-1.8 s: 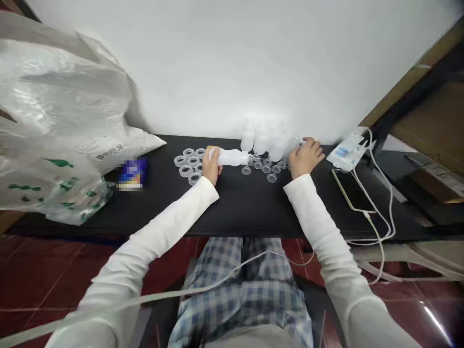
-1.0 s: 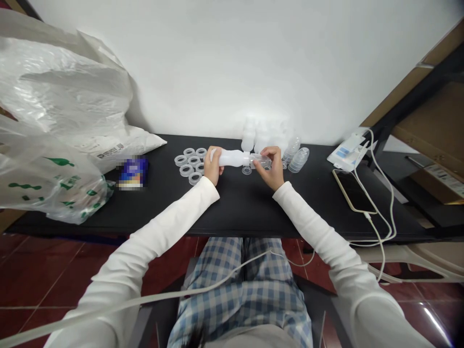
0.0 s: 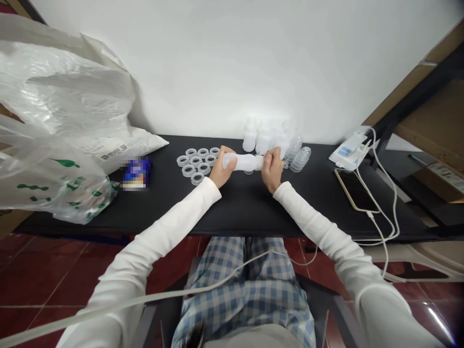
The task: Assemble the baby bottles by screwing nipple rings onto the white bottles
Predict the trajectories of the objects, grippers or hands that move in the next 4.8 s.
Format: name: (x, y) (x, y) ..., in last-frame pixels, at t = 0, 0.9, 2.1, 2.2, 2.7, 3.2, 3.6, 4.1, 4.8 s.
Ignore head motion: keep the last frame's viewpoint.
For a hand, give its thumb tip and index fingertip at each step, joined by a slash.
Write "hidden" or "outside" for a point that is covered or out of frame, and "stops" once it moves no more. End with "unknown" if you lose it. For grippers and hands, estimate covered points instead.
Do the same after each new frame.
white baby bottle with nipple ring: (241, 162) (201, 129) (202, 135) stops
clear bottle cap: (264, 162) (201, 111) (199, 118) stops
translucent screw ring: hidden hidden (231, 157) (233, 157) (245, 159) (247, 161) (248, 162) (248, 165) (246, 162)
left hand: (239, 156)/(232, 156) (206, 140)/(198, 130) (229, 160)/(231, 157) (234, 160)/(234, 158) (242, 154)/(239, 158) (250, 161)/(246, 159) (251, 162)/(248, 159) (252, 165)/(246, 163) (250, 163)/(242, 160)
right hand: (267, 153)/(265, 157) (245, 171)/(243, 173) (247, 167)/(243, 165) (249, 164)/(245, 162) (251, 161)/(250, 158) (249, 161)/(251, 163) (249, 163)/(249, 156) (247, 165)/(247, 163) (247, 162)/(249, 159)

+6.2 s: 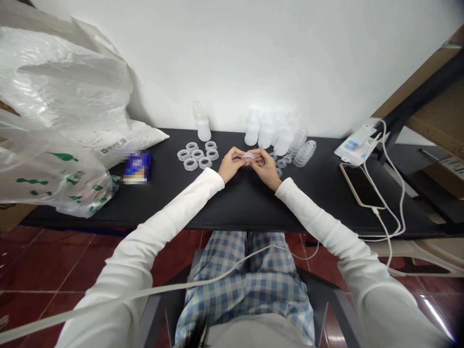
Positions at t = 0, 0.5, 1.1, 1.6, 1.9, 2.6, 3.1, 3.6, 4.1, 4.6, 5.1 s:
white baby bottle: (252, 131) (252, 131) (252, 131) (252, 131) (252, 131) (244, 139) (237, 149) (233, 157) (234, 153) (233, 154) (239, 156)
translucent screw ring: (248, 156) (250, 156) (250, 157) (248, 156) (260, 154) (264, 139) (255, 150) (252, 155) (254, 153) (254, 154) (257, 160)
clear silicone nipple: (248, 159) (250, 158) (250, 160) (253, 155) (266, 153) (270, 142) (261, 151) (259, 155) (261, 153) (260, 153) (263, 162)
left hand: (250, 162)/(243, 156) (253, 159)/(242, 158) (253, 157)/(244, 159) (250, 155)/(247, 150) (249, 148)/(245, 138) (240, 148)/(239, 133) (237, 157)/(237, 141) (228, 142)/(230, 154) (238, 162)/(235, 143) (237, 163)/(236, 144) (236, 162)/(243, 150)
right hand: (246, 159)/(248, 153) (248, 157)/(250, 154) (249, 155)/(252, 157) (253, 153)/(252, 152) (263, 146)/(268, 153) (266, 146)/(268, 138) (261, 154)/(258, 153) (259, 157)/(254, 161) (258, 156)/(255, 150) (252, 160)/(253, 149) (250, 170)/(255, 158)

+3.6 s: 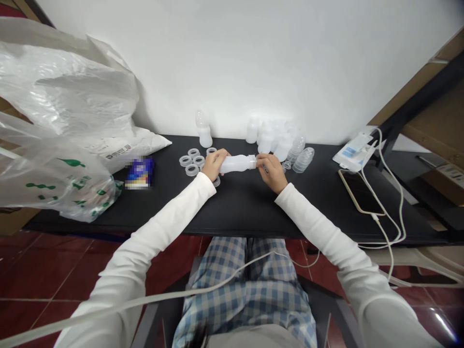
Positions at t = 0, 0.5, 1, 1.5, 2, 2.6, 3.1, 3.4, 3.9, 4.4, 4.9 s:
white baby bottle: (233, 163) (234, 160) (234, 160) (239, 163) (234, 159) (233, 157) (233, 157) (234, 162) (239, 166) (242, 157) (224, 133)
translucent screw ring: (252, 161) (254, 160) (254, 160) (257, 166) (252, 158) (251, 155) (252, 156) (253, 160) (257, 164) (259, 158) (223, 122)
clear silicone nipple: (259, 161) (260, 160) (260, 160) (263, 168) (260, 157) (258, 155) (259, 155) (260, 161) (244, 142) (232, 128) (222, 115)
clear bottle cap: hidden hidden hidden hidden hidden (309, 146) (271, 153) (263, 161) (262, 162) (265, 158) (222, 116)
left hand: (229, 149)/(231, 160) (238, 168)/(235, 149) (237, 169)/(236, 151) (236, 168)/(243, 157) (236, 167)/(235, 150) (236, 165)/(233, 148) (237, 165)/(233, 148) (238, 170)/(235, 153) (246, 171)/(241, 163) (244, 165)/(241, 148) (228, 136)/(221, 132)
right hand: (258, 163)/(254, 167) (258, 162)/(255, 157) (252, 166)/(253, 156) (250, 176)/(255, 164) (281, 146)/(281, 137) (303, 139)/(310, 130) (275, 156)/(273, 145) (262, 167)/(262, 154) (261, 160)/(260, 158) (266, 151)/(263, 153) (249, 168)/(247, 165)

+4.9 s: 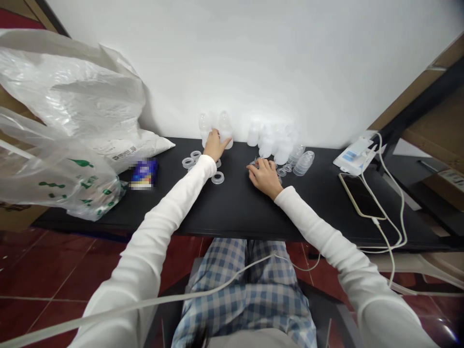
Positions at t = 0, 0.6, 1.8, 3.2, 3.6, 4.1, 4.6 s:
translucent screw ring: hidden hidden (249, 160) (250, 166) stops
left hand: (230, 139)/(223, 135) (225, 146)/(219, 142) (243, 156)/(243, 160) (255, 165)/(247, 164) (254, 167)/(246, 165) (254, 168)/(249, 167) (253, 171)/(249, 169)
right hand: (250, 170)/(248, 167) (253, 170)/(251, 166) (257, 162)/(254, 159) (252, 165)/(256, 165) (251, 166)/(256, 167) stops

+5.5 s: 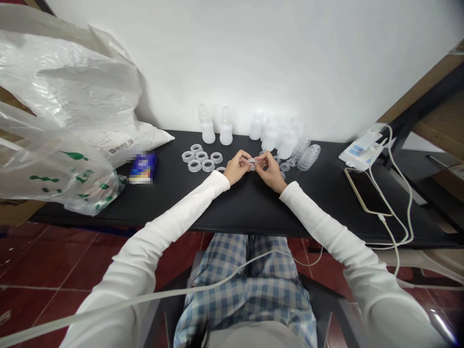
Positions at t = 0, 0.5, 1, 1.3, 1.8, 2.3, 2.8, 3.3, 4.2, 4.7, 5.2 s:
white baby bottle: (256, 128) (256, 128) (256, 128) (256, 128) (256, 128) (256, 128) (256, 128) (256, 128) (256, 126) (237, 143) (243, 152)
translucent screw ring: (252, 162) (253, 162) (253, 160) (252, 160) (253, 160) (254, 162) (254, 158) (269, 154) (277, 149) (265, 147) (261, 149)
clear silicone nipple: (252, 165) (253, 163) (253, 161) (252, 161) (253, 161) (254, 165) (257, 160) (276, 156) (283, 152) (272, 150) (267, 151)
left hand: (253, 166)/(249, 160) (255, 163)/(250, 160) (252, 166)/(249, 158) (252, 166)/(249, 158) (252, 165)/(247, 159) (257, 162)/(248, 161) (255, 158)/(249, 155) (235, 159)/(238, 153) (260, 134)/(252, 127) (243, 152)/(233, 146) (239, 160)/(244, 145)
right hand: (251, 162)/(257, 161) (251, 161)/(257, 160) (251, 162)/(257, 156) (251, 162)/(256, 157) (251, 161)/(257, 157) (254, 159)/(259, 158) (258, 156)/(257, 154) (265, 153)/(275, 151) (273, 149)/(278, 143) (268, 151)/(266, 146) (267, 153)/(262, 152)

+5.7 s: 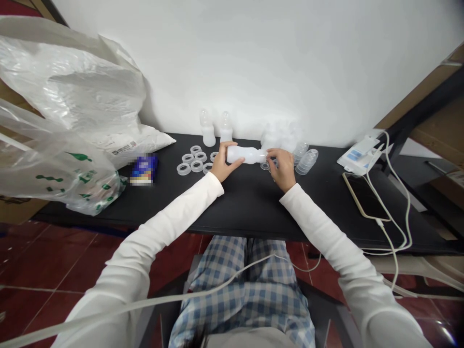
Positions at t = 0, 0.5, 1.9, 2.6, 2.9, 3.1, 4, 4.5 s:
translucent screw ring: (262, 156) (259, 159) (259, 162) (257, 162) (254, 160) (254, 162) (261, 161) (253, 154)
clear silicone nipple: (268, 157) (265, 160) (265, 163) (263, 163) (262, 161) (261, 163) (268, 163) (261, 156)
left hand: (243, 157)/(235, 146) (236, 148)/(230, 154) (237, 150)/(231, 153) (235, 147)/(230, 153) (234, 147)/(229, 153) (236, 147)/(230, 153) (239, 162)/(235, 145) (232, 148)/(227, 141)
right hand: (268, 158)/(264, 159) (263, 162)/(259, 163) (264, 159)/(262, 163) (262, 161)/(261, 165) (254, 167)/(258, 153) (254, 169)/(256, 155) (265, 163)/(262, 155) (305, 150)/(308, 146)

